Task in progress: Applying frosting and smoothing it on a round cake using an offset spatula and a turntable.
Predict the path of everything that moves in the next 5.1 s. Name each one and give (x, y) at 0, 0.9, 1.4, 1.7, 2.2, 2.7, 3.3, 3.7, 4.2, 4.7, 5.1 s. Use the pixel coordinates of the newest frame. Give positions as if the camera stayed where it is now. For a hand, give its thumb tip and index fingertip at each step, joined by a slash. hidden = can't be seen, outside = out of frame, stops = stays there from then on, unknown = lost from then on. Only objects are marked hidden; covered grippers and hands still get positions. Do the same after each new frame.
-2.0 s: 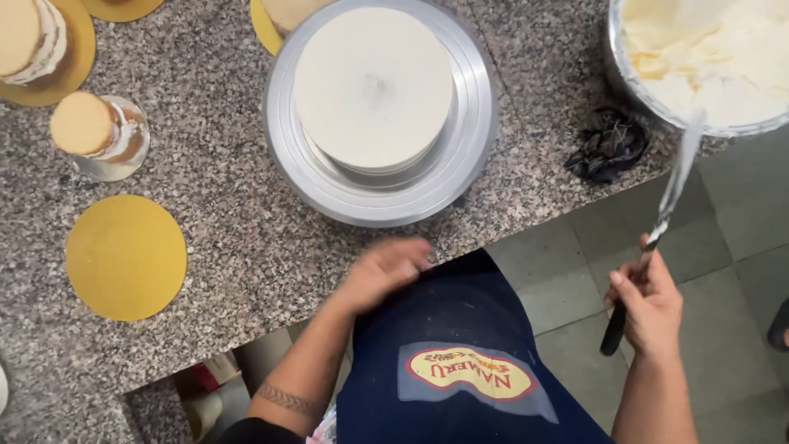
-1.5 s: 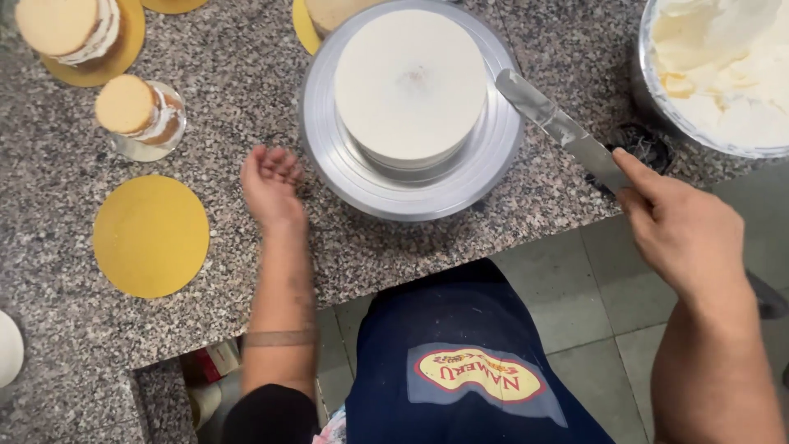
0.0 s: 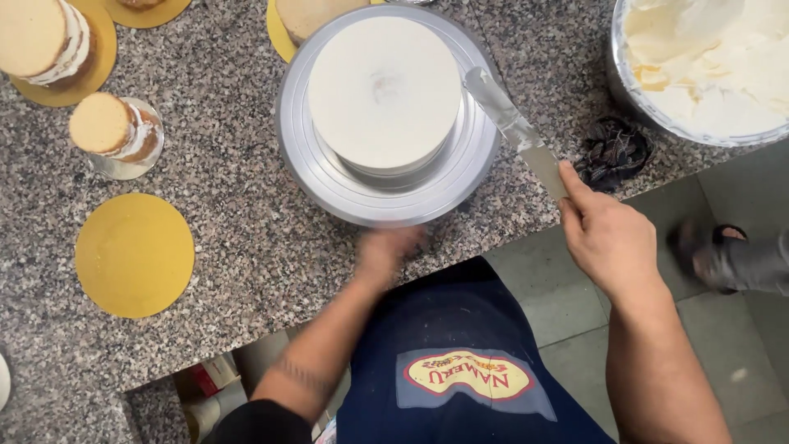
offset spatula with black handle: (542, 164) (538, 168) (616, 172) (611, 218) (634, 252) (646, 257) (513, 248) (505, 257) (509, 257) (612, 256) (638, 276)
round metal cake turntable: (388, 115) (392, 126) (387, 120) (371, 118) (394, 118) (401, 126) (395, 132) (392, 133) (394, 134) (395, 134) (384, 133)
left hand: (409, 228)/(414, 227) (423, 254)/(429, 242) (391, 228)/(396, 219) (399, 228)/(405, 221) (375, 228)/(384, 223) (287, 161)/(312, 145) (399, 268)/(414, 266) (353, 240)/(368, 240) (351, 237)/(358, 233) (360, 234)/(363, 222) (370, 237)/(375, 223)
right hand: (563, 204)/(562, 164) (559, 206)/(557, 166) (616, 226)/(627, 198) (615, 271)/(623, 242) (637, 273)/(625, 260) (623, 314)/(619, 279) (523, 267)/(509, 235) (512, 273)/(497, 241) (517, 278)/(504, 243) (604, 302)/(604, 268) (647, 344)/(658, 309)

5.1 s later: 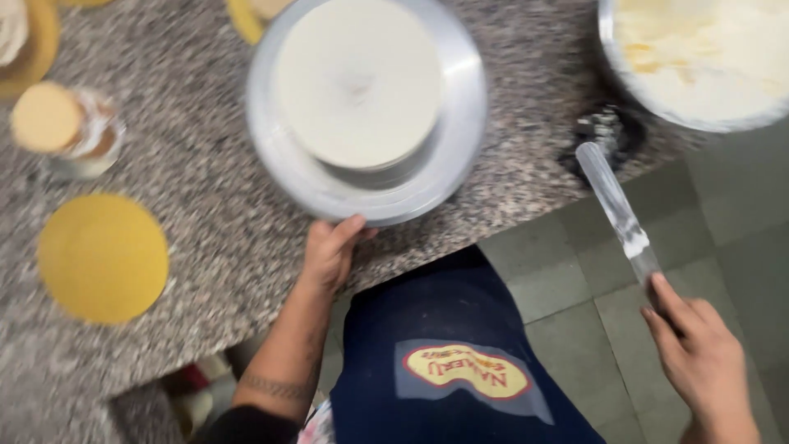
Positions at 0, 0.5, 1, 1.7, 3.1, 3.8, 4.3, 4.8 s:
offset spatula with black handle: (635, 244) (449, 164) (440, 221) (435, 205) (439, 195) (443, 195) (434, 224) (383, 242)
white frosted round cake: (359, 84) (359, 84) (359, 84) (324, 88) (321, 82) (327, 84) (304, 109) (214, 179)
round gold cake board: (102, 258) (102, 258) (102, 258) (102, 258) (260, 198) (202, 226) (198, 175) (211, 189)
left hand: (357, 218)/(362, 203) (358, 212)/(370, 209) (365, 223)/(383, 240) (279, 193)/(303, 193) (214, 249)/(192, 242) (197, 284)/(192, 266) (233, 260)/(224, 236) (254, 280)/(239, 256)
right hand: (644, 312)/(655, 276) (474, 198)/(454, 162) (456, 244)/(439, 228) (453, 231)/(439, 226) (453, 212)/(452, 225) (457, 214)/(456, 228) (451, 247)/(448, 260) (402, 263)/(402, 275)

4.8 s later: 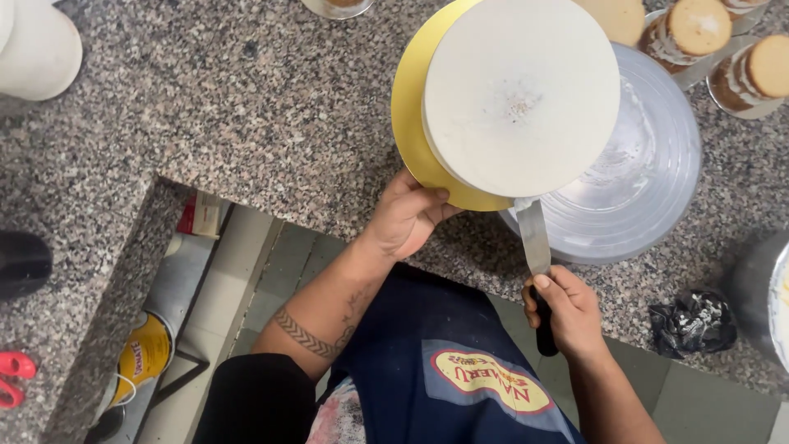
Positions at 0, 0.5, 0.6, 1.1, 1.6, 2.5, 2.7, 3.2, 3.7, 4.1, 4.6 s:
offset spatula with black handle: (536, 249) (496, 235) (479, 224) (369, 209) (408, 201) (457, 208) (474, 212) (642, 230) (662, 251) (678, 270) (678, 283)
white frosted round cake: (520, 99) (446, 96) (412, 87) (236, 108) (222, 144) (191, 106) stops
round gold cake board: (491, 104) (420, 108) (390, 104) (238, 130) (228, 161) (209, 120) stops
round gold cake board: (537, 16) (537, 16) (537, 16) (537, 16) (537, 16) (537, 16) (537, 16) (537, 16) (537, 16) (537, 16) outside
left hand: (442, 194)/(453, 168) (391, 196)/(394, 177) (370, 192)/(371, 168) (245, 196)/(234, 167) (233, 218)/(225, 197) (304, 201)/(290, 181) (306, 183)/(282, 162) (338, 181)/(326, 159) (403, 111)/(402, 97) (467, 46)/(455, 21) outside
right hand: (541, 277)/(529, 286) (500, 257)/(495, 263) (478, 253)/(489, 208) (415, 259)/(400, 227) (434, 260)/(432, 223) (466, 279)/(470, 239) (479, 289)/(485, 247) (588, 300)/(622, 265) (603, 303)/(625, 273) (605, 308)/(625, 291) (607, 310)/(625, 301)

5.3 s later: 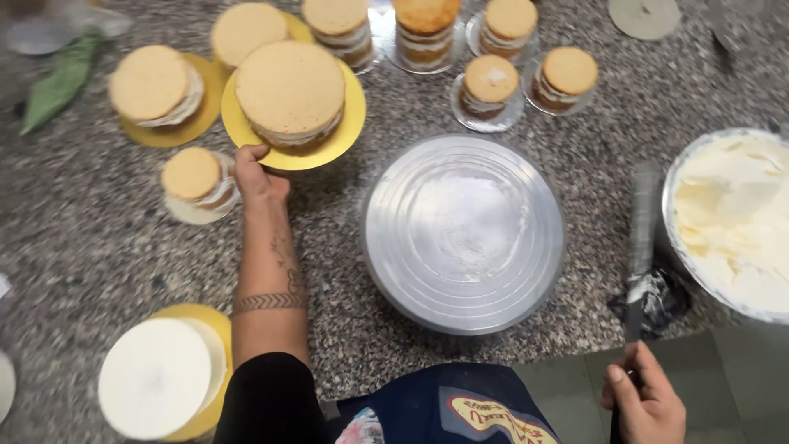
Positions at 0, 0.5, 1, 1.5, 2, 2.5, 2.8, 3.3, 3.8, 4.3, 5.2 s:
offset spatula with black handle: (636, 296) (503, 303) (514, 325) (511, 328) (553, 326) (560, 320) (573, 341) (505, 281) (456, 238) (276, 348) hidden
large unfrosted layered sponge cake: (290, 94) (389, 187) (439, 253) (438, 260) (494, 243) (499, 246) (459, 249) (459, 249) (459, 249) hidden hidden
round gold cake board: (293, 111) (384, 177) (430, 235) (429, 245) (292, 233) (305, 242) (326, 252) stops
left hand: (262, 145)/(261, 123) (332, 238)/(334, 199) (379, 290)/(380, 265) (384, 300)/(384, 278) (280, 304)/(270, 276) (293, 296)/(300, 282) (366, 314)/(406, 316) (429, 355)/(443, 346) outside outside outside
right hand: (615, 369)/(629, 339) (538, 373)/(531, 328) (536, 377)/(534, 341) (533, 378)/(532, 345) (564, 373)/(569, 340) (579, 375)/(577, 335) (610, 414)/(600, 366) (659, 351)/(636, 332) (458, 290)/(483, 307) (292, 419)/(271, 396) (298, 375)/(295, 354)

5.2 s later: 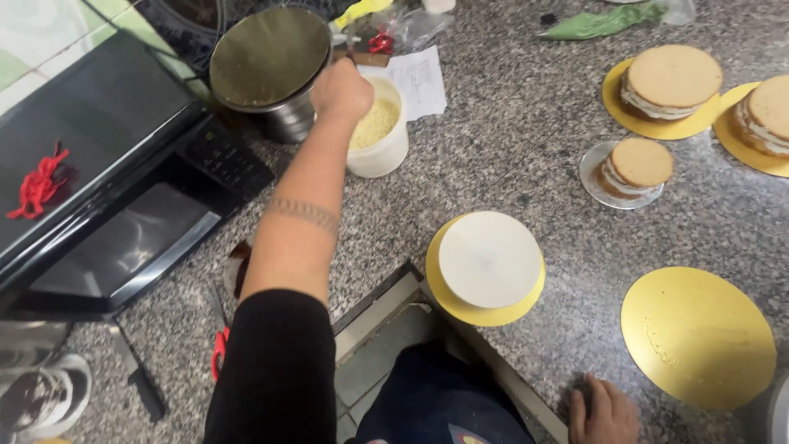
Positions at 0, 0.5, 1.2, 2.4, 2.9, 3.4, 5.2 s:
left hand: (355, 79)/(353, 73) (343, 57)/(338, 50) (347, 60)/(343, 56) (363, 17)/(354, 12) outside outside outside

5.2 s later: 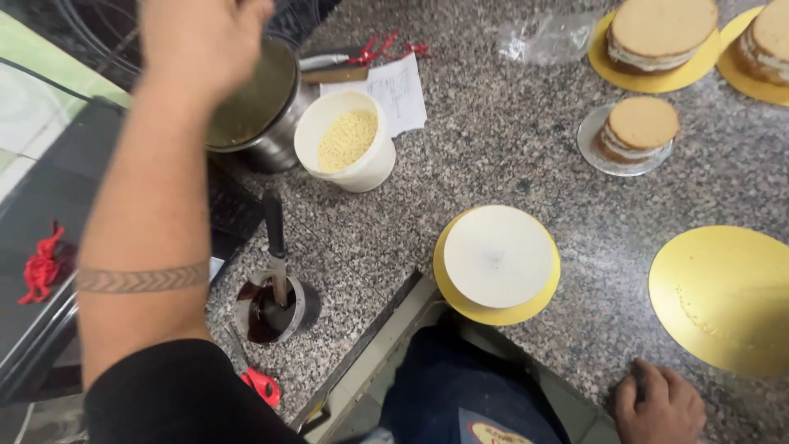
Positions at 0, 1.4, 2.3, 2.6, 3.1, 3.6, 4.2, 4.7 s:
offset spatula with black handle: hidden (440, 93) (511, 214) outside outside outside outside outside
white piping bag: (323, 60) (442, 55) (539, 111) stops
left hand: (260, 4)/outside (408, 107)/(410, 92) (431, 316)/(426, 252) outside/(604, 422) outside outside outside outside
right hand: (634, 375)/(643, 366) (629, 379)/(635, 368) (641, 398)/(641, 390) outside outside outside outside outside

